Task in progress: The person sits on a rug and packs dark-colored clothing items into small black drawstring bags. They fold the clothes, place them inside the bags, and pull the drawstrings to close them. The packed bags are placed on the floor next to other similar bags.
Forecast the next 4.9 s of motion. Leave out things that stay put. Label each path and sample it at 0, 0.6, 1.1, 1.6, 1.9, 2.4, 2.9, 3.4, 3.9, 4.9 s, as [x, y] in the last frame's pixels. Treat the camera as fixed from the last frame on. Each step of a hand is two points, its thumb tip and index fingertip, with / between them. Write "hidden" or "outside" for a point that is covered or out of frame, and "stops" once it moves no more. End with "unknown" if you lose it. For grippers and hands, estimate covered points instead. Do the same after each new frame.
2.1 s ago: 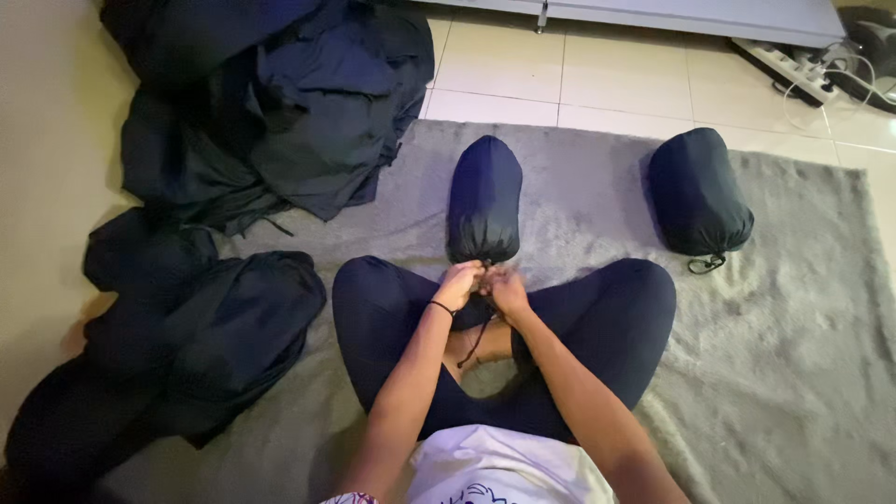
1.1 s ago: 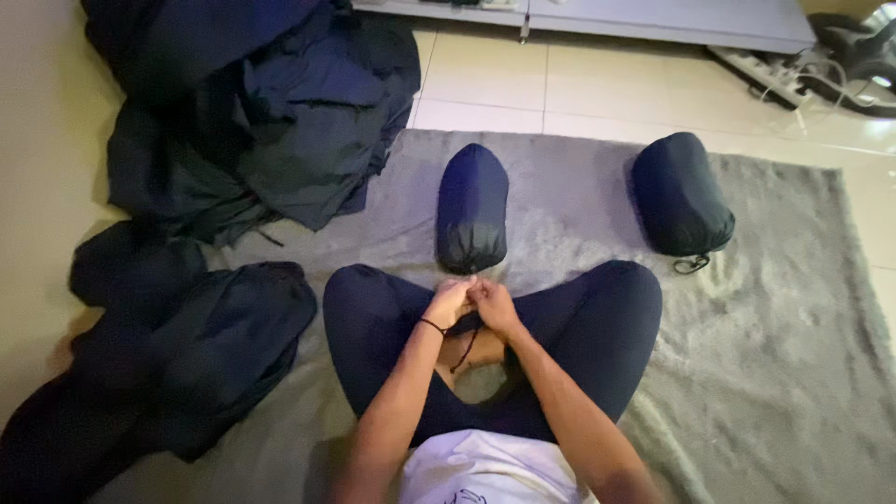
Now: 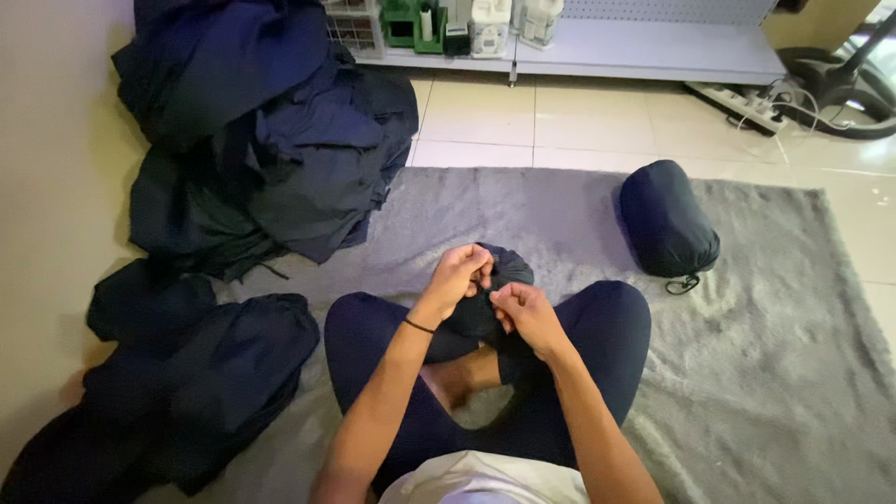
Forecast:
black drawstring bag with white logo: [493, 290] [482, 303] [478, 303] [473, 303] [472, 299] [464, 309] [461, 298] [458, 299] [455, 292] [481, 344]
left hand: [489, 258]/[493, 267] [487, 270]/[485, 285] [479, 273]/[480, 271] [483, 277]/[475, 277] [470, 267]/[462, 269] [468, 254]/[461, 260] [437, 245]/[434, 248] [419, 253]/[408, 248] [402, 257]/[392, 257] [433, 305]/[462, 300]
right hand: [491, 300]/[495, 309] [493, 270]/[491, 279] [487, 275]/[487, 284] [482, 268]/[479, 280] [478, 279]/[466, 273] [460, 279]/[448, 282] [461, 277]/[455, 275] [453, 278]/[449, 277] [453, 277]/[449, 270] [493, 334]/[522, 280]

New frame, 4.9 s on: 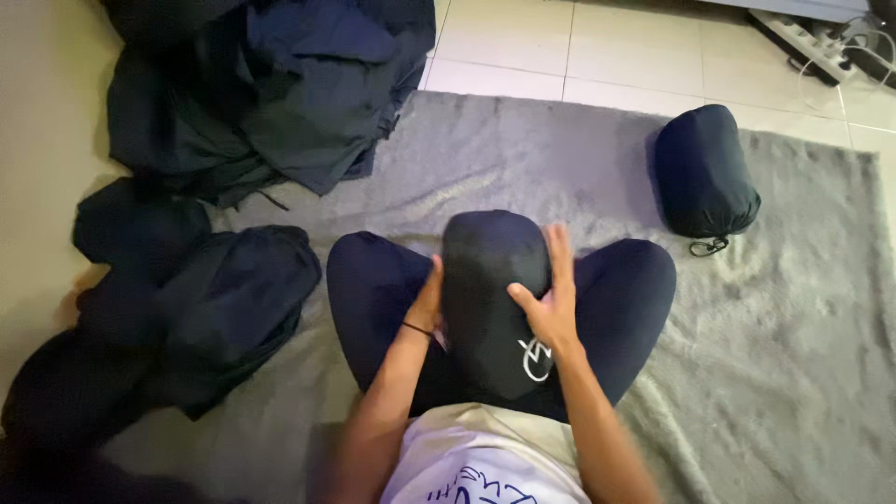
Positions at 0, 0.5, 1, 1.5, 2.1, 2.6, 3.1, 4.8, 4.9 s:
black drawstring bag with white logo: [496, 301] [532, 320] [504, 288] [659, 127] [663, 168] [656, 153] [649, 143] [654, 174] [654, 174]
plain black drawstring bag: [706, 171] [706, 171] [706, 171] [706, 171] [706, 171] [726, 168] [735, 186] stops
dark navy garment: hidden hidden hidden hidden hidden hidden hidden [451, 237] [472, 236]
left hand: [446, 255]/[477, 249] [513, 296]/[503, 258] [481, 293]/[466, 259] [526, 234]/[517, 207] [421, 276]/[419, 269] [402, 278]/[402, 274] [320, 295]/[283, 282] unknown
right hand: [510, 292]/[549, 236] [499, 295]/[501, 241] [524, 356]/[564, 279] [663, 195]/[721, 140] [642, 201]/[675, 166] [635, 184]/[680, 158] [638, 199]/[691, 165] [515, 273]/[513, 256] [516, 280]/[529, 268]

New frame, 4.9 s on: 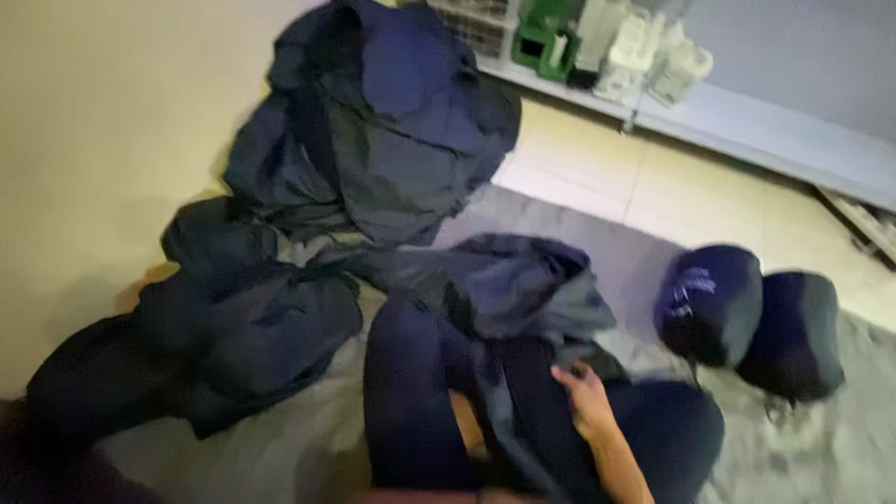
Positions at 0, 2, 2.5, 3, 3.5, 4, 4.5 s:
dark navy garment: [521, 322] [520, 358] [542, 368] [527, 370] [567, 295] [547, 234] [541, 287]
left hand: outside/[603, 475] [140, 215]/[116, 214] outside [406, 269]/[394, 286] [391, 202]/[375, 198] [595, 403]/[616, 369] [509, 393]/[506, 385]

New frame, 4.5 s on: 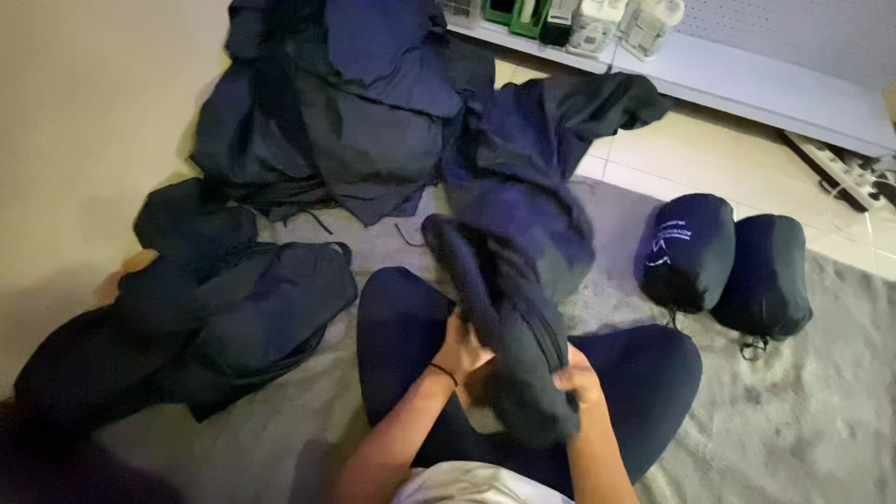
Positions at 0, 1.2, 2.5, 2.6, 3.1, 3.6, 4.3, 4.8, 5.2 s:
dark navy garment: [525, 231] [548, 255] [552, 265] [555, 268] [554, 284] [561, 280] [558, 279] [551, 300] [566, 330]
left hand: [496, 335]/[492, 329] [543, 408]/[559, 362] [502, 334]/[504, 337] [497, 334]/[501, 337] [454, 327]/[450, 311] [531, 387]/[527, 378] [445, 338]/[440, 344] [333, 299]/[333, 306] [393, 387]/[398, 377]
right hand: [558, 383]/[537, 339] [573, 356]/[568, 351] [679, 397]/[684, 372] [698, 397]/[704, 378] [677, 440]/[697, 400] [528, 385]/[543, 371] [619, 370]/[615, 383] [772, 352]/[766, 369] [821, 328]/[808, 341]

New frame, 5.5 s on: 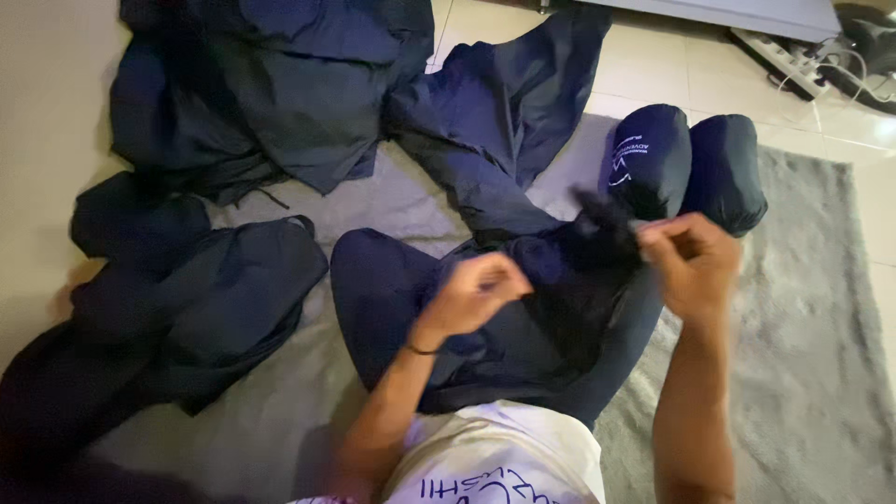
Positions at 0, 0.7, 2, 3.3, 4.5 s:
dark navy garment: [532, 252] [538, 244] [524, 225] [521, 213] [520, 227]
left hand: [521, 292]/[519, 289] [499, 236]/[468, 224] [526, 298]/[501, 316] [482, 264]/[482, 291] [490, 291]/[483, 315]
right hand: [647, 236]/[653, 242] [659, 251]/[664, 259] [558, 350]/[552, 368] [489, 360]/[500, 370] [505, 337]/[508, 364]

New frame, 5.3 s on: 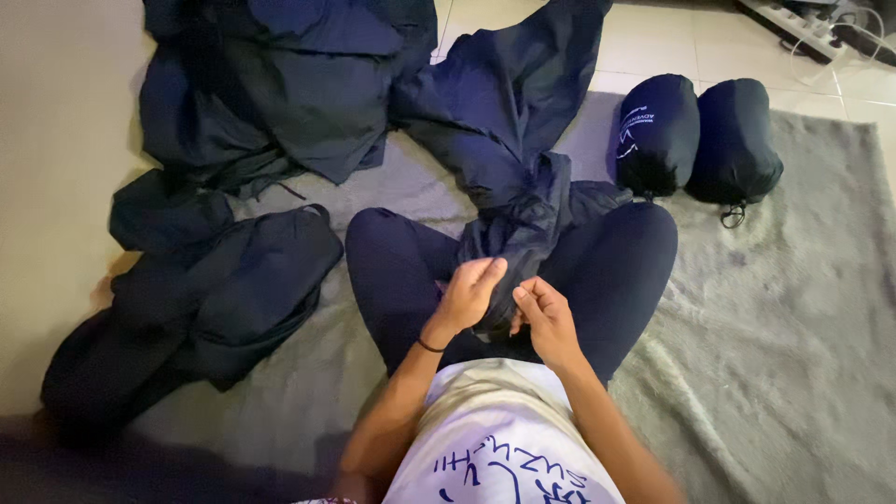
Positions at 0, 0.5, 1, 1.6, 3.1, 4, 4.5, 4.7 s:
left hand: [504, 269]/[508, 289] [508, 286]/[500, 304] [500, 294]/[489, 295] [494, 268]/[490, 293] [494, 284]/[465, 294] [486, 279]/[483, 293] [504, 288]/[491, 304] [503, 278]/[503, 298]
right hand: [517, 297]/[515, 312] [527, 290]/[516, 308] [531, 308]/[529, 333] [515, 305]/[515, 327] [523, 299]/[525, 325] [517, 303]/[522, 325] [531, 295]/[534, 322] [521, 302]/[528, 331]

